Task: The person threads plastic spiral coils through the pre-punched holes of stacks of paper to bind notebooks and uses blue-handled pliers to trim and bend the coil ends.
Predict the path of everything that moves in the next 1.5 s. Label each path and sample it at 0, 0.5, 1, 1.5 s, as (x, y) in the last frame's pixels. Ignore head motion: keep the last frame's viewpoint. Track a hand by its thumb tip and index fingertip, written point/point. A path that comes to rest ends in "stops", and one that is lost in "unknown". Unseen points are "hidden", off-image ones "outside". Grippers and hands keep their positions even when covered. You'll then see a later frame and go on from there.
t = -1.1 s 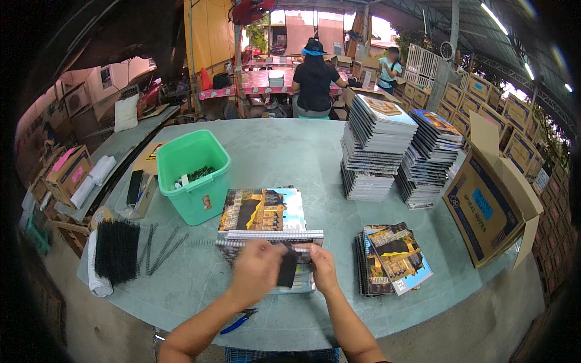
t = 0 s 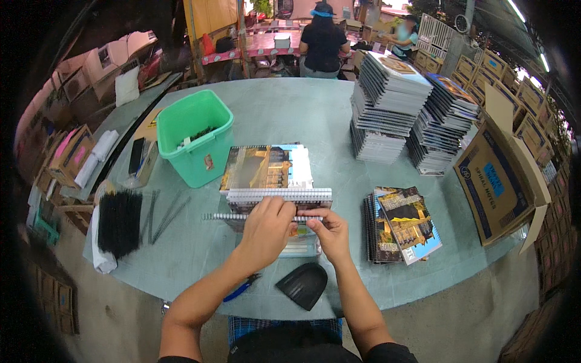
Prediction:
blue-handled pliers: (241, 289) (241, 285) (242, 283) (205, 231)
left hand: (297, 227)/(292, 215) (317, 228)/(319, 219) (236, 293)/(239, 274) (221, 233)/(226, 235)
right hand: (305, 224)/(305, 213) (315, 225)/(315, 218) (266, 224)/(266, 207) (230, 208)/(218, 197)

